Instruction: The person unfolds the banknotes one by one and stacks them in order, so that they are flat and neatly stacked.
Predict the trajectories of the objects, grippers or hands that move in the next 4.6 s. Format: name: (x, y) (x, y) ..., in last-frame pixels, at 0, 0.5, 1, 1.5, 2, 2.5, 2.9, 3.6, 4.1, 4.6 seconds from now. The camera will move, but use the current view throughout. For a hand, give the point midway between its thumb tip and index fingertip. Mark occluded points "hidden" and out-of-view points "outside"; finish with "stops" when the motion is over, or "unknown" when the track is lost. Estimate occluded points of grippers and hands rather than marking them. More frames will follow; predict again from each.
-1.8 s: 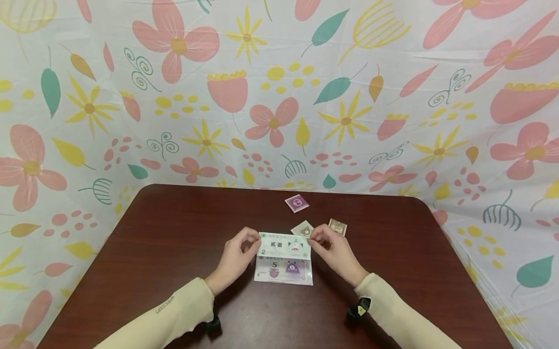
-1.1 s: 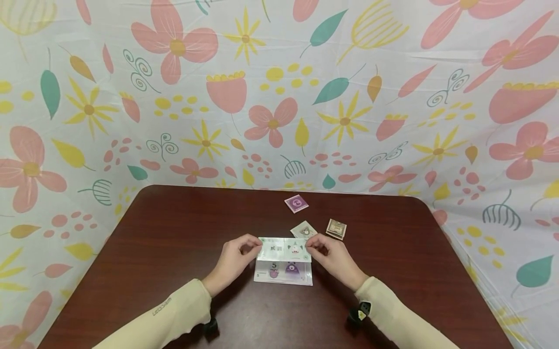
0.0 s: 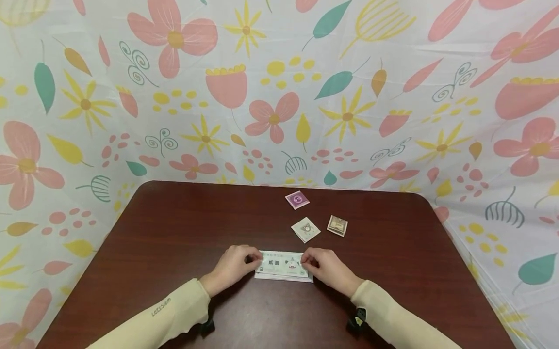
right hand: (312, 264) (312, 264) (315, 264) (323, 243) (325, 231) (325, 232) (321, 237) (322, 228) (322, 222) (315, 226)

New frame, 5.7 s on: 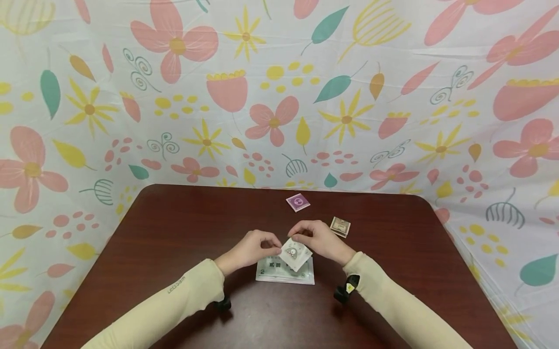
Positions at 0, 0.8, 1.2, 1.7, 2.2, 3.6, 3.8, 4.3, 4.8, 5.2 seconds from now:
pale olive banknote: (295, 254) (286, 233) (286, 234) (287, 237) stops
left hand: (290, 251) (284, 241) (285, 241) (285, 243) (282, 242) (278, 234) (275, 234) (273, 231) (273, 228) (275, 239)
right hand: (300, 237) (309, 224) (307, 227) (306, 228) (305, 231) (313, 231) (316, 230) (320, 229) (318, 236) (317, 239)

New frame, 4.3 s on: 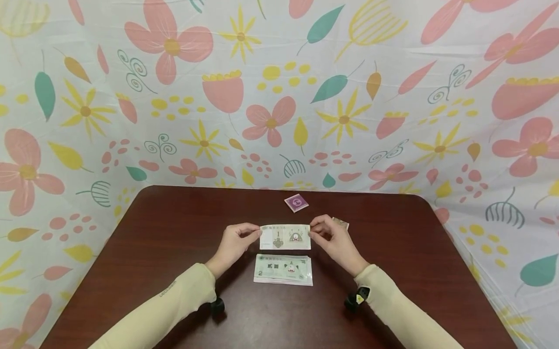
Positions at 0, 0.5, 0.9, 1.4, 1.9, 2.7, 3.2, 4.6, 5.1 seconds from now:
pale olive banknote: (286, 238) (285, 238) (285, 240) (282, 254) (281, 266) stops
left hand: (271, 232) (271, 229) (272, 240) (272, 253) (270, 265) stops
right hand: (318, 230) (315, 237) (315, 240) (313, 255) (311, 266) (310, 267) (310, 249) (312, 205) (313, 204)

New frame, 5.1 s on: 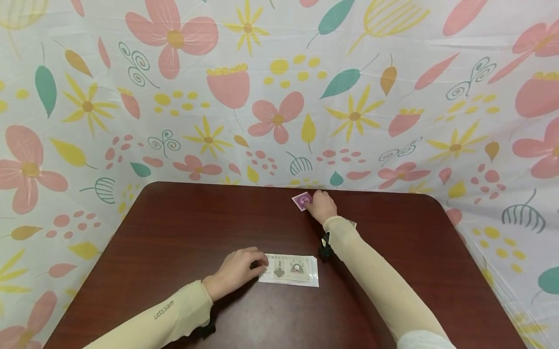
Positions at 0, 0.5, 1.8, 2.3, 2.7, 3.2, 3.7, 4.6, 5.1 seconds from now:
purple banknote: (303, 202) (303, 201) (304, 204) (304, 203) (303, 203) (301, 203) (302, 208) (294, 241) (291, 255)
left hand: (276, 267) (276, 268) (276, 268) (276, 267) (275, 267) (275, 267) (276, 268) (280, 244) (292, 243)
right hand: (320, 202) (316, 201) (323, 204) (322, 205) (320, 204) (323, 199) (321, 203) (309, 229) (303, 239)

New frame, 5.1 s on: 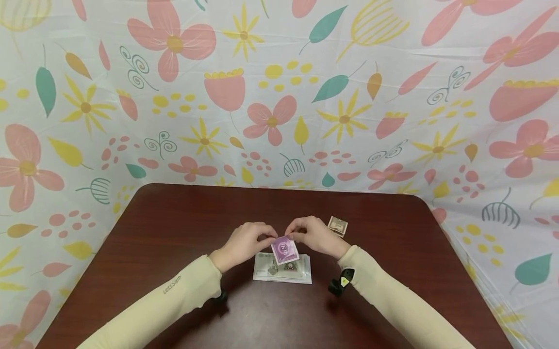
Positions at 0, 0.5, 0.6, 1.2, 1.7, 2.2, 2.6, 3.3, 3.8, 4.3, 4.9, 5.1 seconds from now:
purple banknote: (285, 250) (287, 251) (286, 247) (283, 233) (281, 230) (280, 230) (281, 234) (283, 241) (284, 235) (283, 237) (282, 250) (283, 256)
left hand: (286, 241) (286, 248) (285, 247) (281, 238) (281, 236) (281, 236) (278, 237) (277, 233) (271, 235) (268, 235) (272, 251) (272, 255)
right hand: (297, 236) (294, 235) (295, 231) (304, 225) (301, 226) (300, 225) (300, 228) (305, 233) (316, 230) (312, 235) (312, 250) (311, 256)

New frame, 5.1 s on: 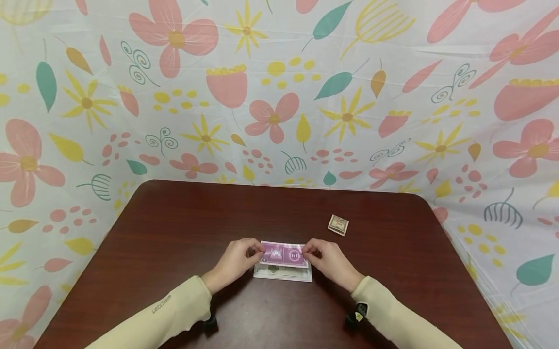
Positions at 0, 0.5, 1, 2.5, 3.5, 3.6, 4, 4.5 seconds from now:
folded brown banknote: (338, 225) (338, 225) (338, 225) (336, 225) (332, 228) (330, 229) (320, 237) (306, 248)
left hand: (273, 253) (269, 262) (271, 264) (271, 265) (272, 265) (271, 266) (272, 264) (279, 259)
right hand: (312, 255) (308, 263) (309, 263) (351, 223) (349, 220) (346, 220) (333, 226) (316, 234)

